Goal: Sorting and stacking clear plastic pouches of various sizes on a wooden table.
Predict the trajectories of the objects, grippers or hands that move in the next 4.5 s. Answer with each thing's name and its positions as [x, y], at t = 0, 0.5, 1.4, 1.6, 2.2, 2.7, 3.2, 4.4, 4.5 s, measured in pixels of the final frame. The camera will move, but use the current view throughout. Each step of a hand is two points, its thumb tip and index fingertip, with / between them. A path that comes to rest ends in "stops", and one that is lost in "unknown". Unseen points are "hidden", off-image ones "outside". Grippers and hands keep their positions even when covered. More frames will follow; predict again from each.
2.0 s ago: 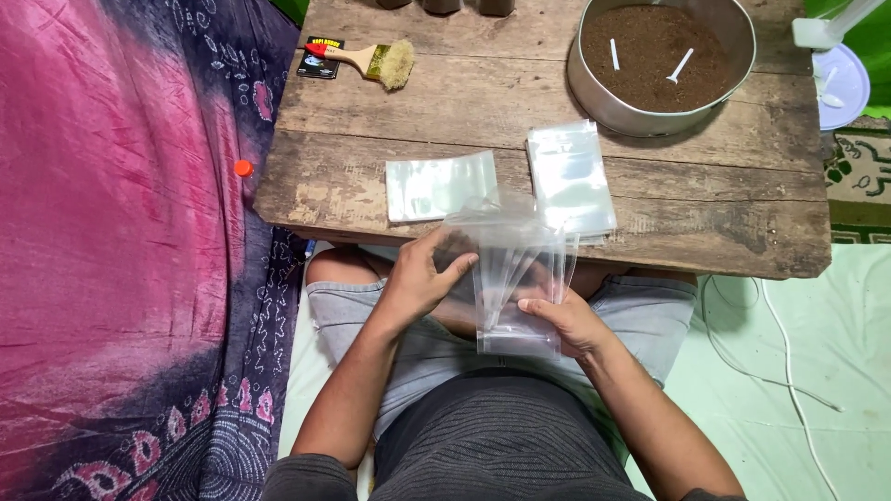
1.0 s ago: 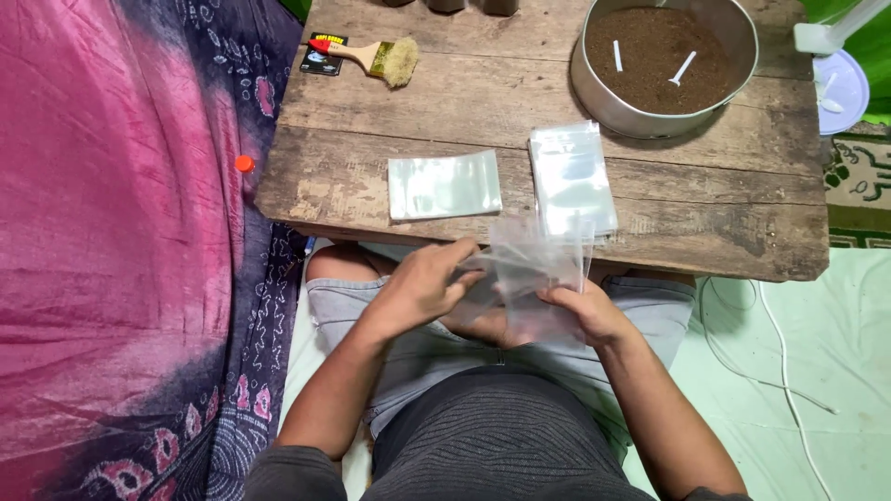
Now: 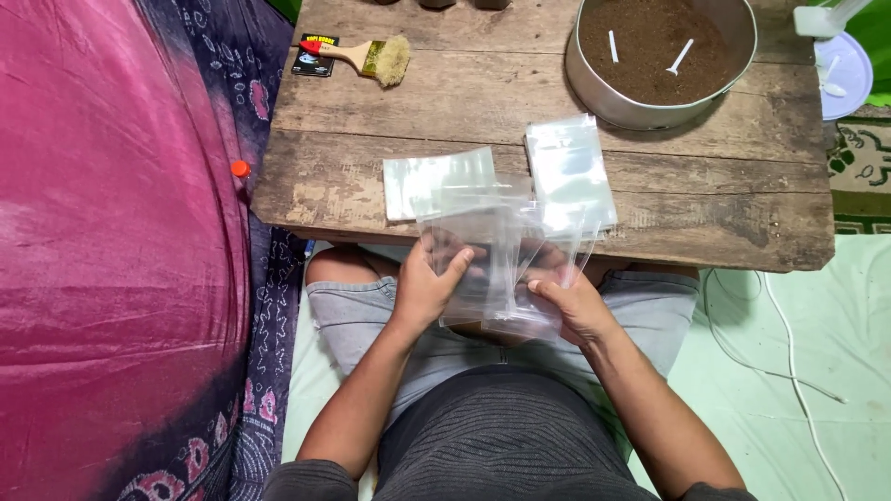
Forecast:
bunch of clear plastic pouches: [494, 262] [496, 265] [425, 225] [499, 272] [440, 250] [434, 228] [520, 280] [533, 271] [521, 260]
left hand: [481, 255]/[469, 247] [482, 262]/[477, 259] [422, 239]/[418, 233] [461, 276]/[458, 268] [440, 244]/[439, 236] [423, 238]/[422, 221] [514, 267]/[512, 277] [493, 284]/[497, 290] [478, 280]/[479, 274]
right hand: [527, 286]/[526, 244] [523, 279]/[529, 248] [562, 250]/[559, 222] [565, 275]/[557, 250] [604, 221]/[593, 196] [645, 158]/[674, 119] [524, 262]/[496, 169] [550, 249]/[554, 207] [552, 244]/[556, 179]

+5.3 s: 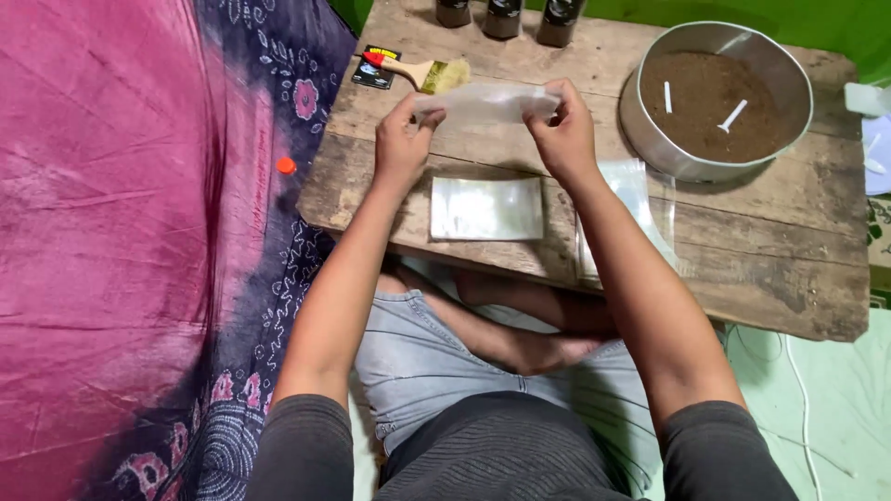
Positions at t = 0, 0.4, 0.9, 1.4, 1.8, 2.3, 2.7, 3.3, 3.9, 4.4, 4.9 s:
bunch of clear plastic pouches: [486, 106] [480, 113] [487, 141] [517, 204] [518, 202] [513, 194] [522, 196] [515, 206] [495, 194] [485, 199] hidden
left hand: [442, 116]/[439, 107] [435, 129]/[437, 122] [449, 151]/[449, 142] [445, 206]/[458, 202] [455, 214]/[470, 204] [453, 213]/[464, 200] [465, 228]/[481, 216] [467, 227]/[478, 216] [446, 190]/[442, 180] [443, 198]/[427, 166] [437, 202]/[415, 171]
right hand: [525, 114]/[536, 104] [517, 127]/[523, 114] [531, 148]/[541, 141] [552, 221]/[535, 209] [554, 204]/[552, 211] [553, 214]/[545, 197] [560, 185]/[555, 166] [559, 182]/[559, 167] [549, 183]/[540, 178] [523, 190]/[531, 167] [526, 194]/[538, 160]

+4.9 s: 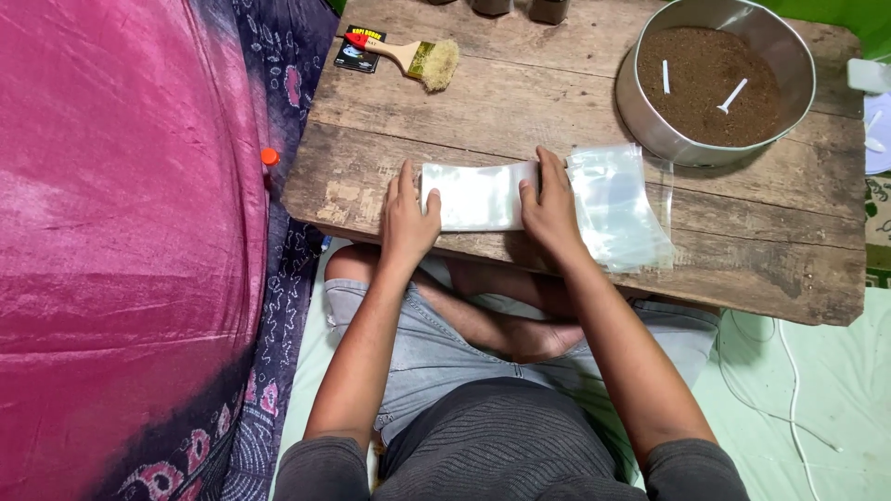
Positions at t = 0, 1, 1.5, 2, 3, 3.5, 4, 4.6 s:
bunch of clear plastic pouches: hidden hidden hidden hidden hidden [630, 257] [601, 293] [597, 289]
left hand: [433, 196]/[410, 163] [438, 203]/[423, 164] [435, 194]/[421, 169] [405, 172]/[384, 140] [593, 232]/[576, 198] [607, 265]/[598, 234] [561, 284]/[545, 259] [527, 261]/[508, 244]
right hand: [526, 185]/[538, 149] [511, 212]/[514, 174] [503, 192]/[513, 174] [529, 178]/[558, 131] [634, 222]/[662, 184] [630, 276]/[639, 243] [612, 334]/[590, 262] [597, 310]/[599, 248]

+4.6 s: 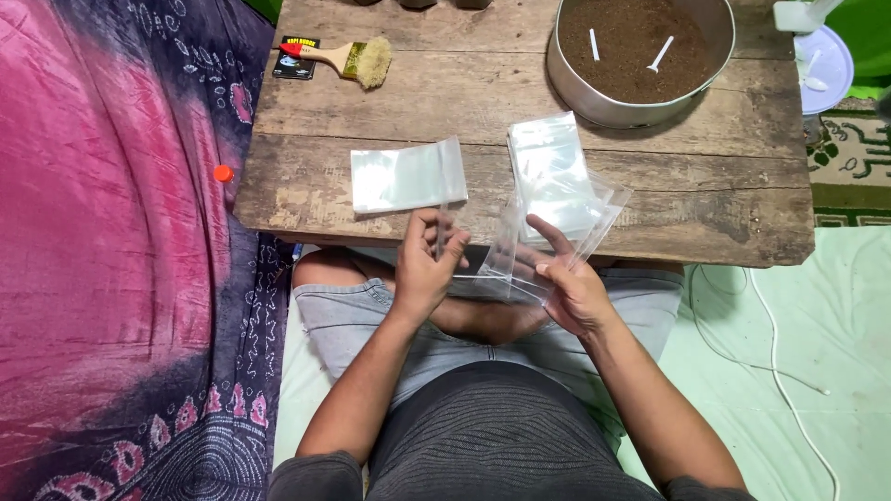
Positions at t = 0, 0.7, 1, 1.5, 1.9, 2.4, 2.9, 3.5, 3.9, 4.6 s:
bunch of clear plastic pouches: [536, 250] [524, 256] [515, 296] [524, 266] [510, 257] [497, 253] [482, 244] [452, 248] [490, 273] [445, 246]
left hand: [466, 234]/[447, 221] [504, 262]/[498, 239] [489, 278]/[492, 275] [492, 246]/[457, 184] [464, 241]/[450, 231] [473, 250]/[461, 244] [443, 238]/[431, 217] [415, 235]/[409, 227] [468, 273]/[470, 266] [442, 248]/[431, 240]
right hand: [539, 271]/[534, 212] [517, 259]/[503, 240] [557, 256]/[523, 255] [513, 290]/[491, 261] [530, 277]/[509, 227] [517, 263]/[510, 231] [522, 252]/[519, 226] [530, 282]/[523, 223] [540, 289]/[529, 257] [565, 221]/[563, 215]

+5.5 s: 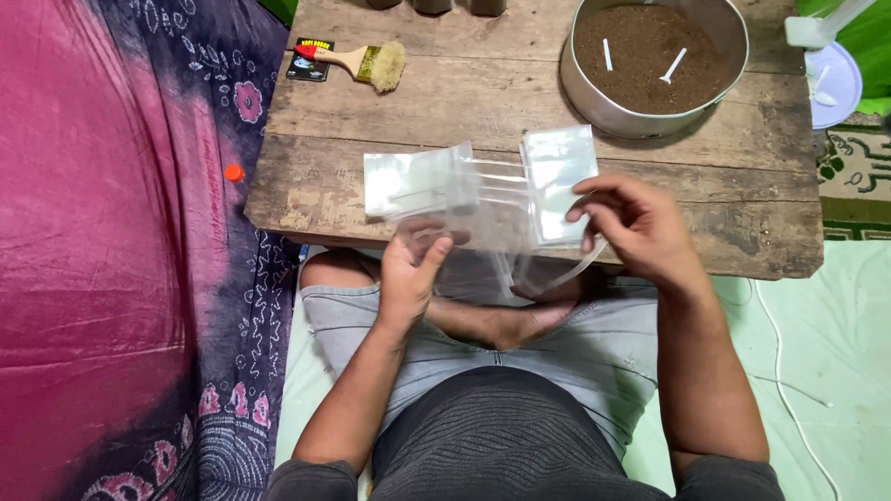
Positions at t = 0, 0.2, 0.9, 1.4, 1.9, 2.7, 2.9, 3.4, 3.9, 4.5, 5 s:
bunch of clear plastic pouches: [473, 234] [497, 263] [523, 280] [497, 256] [481, 249] [477, 251] [480, 266] [487, 278] [449, 228] [459, 253] [503, 283]
left hand: [456, 242]/[444, 222] [476, 255]/[465, 232] [523, 274]/[513, 263] [482, 248]/[474, 242] [453, 237]/[445, 232] [452, 244]/[452, 235] [470, 254]/[468, 241] [466, 251]/[465, 238] [414, 226]/[410, 215] [442, 249]/[439, 237] [483, 259]/[481, 253]
right hand: [593, 208]/[578, 184] [569, 211]/[556, 180] [559, 259]/[532, 201] [553, 236]/[537, 220] [571, 220]/[545, 208] [550, 253]/[554, 214] [539, 294]/[538, 290] [549, 299]/[520, 272] [584, 287]/[541, 232] [558, 271]/[531, 266] [580, 267]/[547, 243]

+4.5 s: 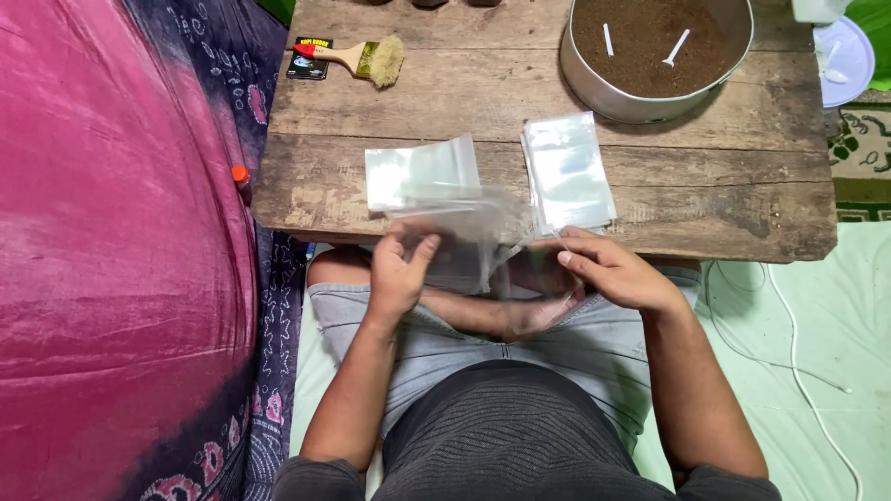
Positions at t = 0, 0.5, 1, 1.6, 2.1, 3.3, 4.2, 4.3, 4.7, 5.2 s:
bunch of clear plastic pouches: [459, 242] [504, 271] [551, 288] [552, 293] [557, 283] [556, 271] [527, 264] [527, 263] [526, 260] [508, 251]
left hand: [442, 238]/[439, 227] [484, 248]/[482, 242] [537, 283]/[537, 285] [518, 287]/[522, 302] [522, 293]/[526, 297] [519, 295]/[516, 287] [484, 278]/[479, 278] [487, 275]/[482, 274] [482, 272]/[483, 267] [470, 260]/[473, 245]
right hand: [560, 257]/[533, 253] [581, 252]/[548, 230] [565, 255]/[574, 175] [571, 282]/[558, 211] [576, 262]/[570, 221] [573, 251]/[570, 178] [558, 242]/[550, 230] [557, 233]/[552, 225] [553, 230]/[550, 222] [556, 232]/[550, 232]

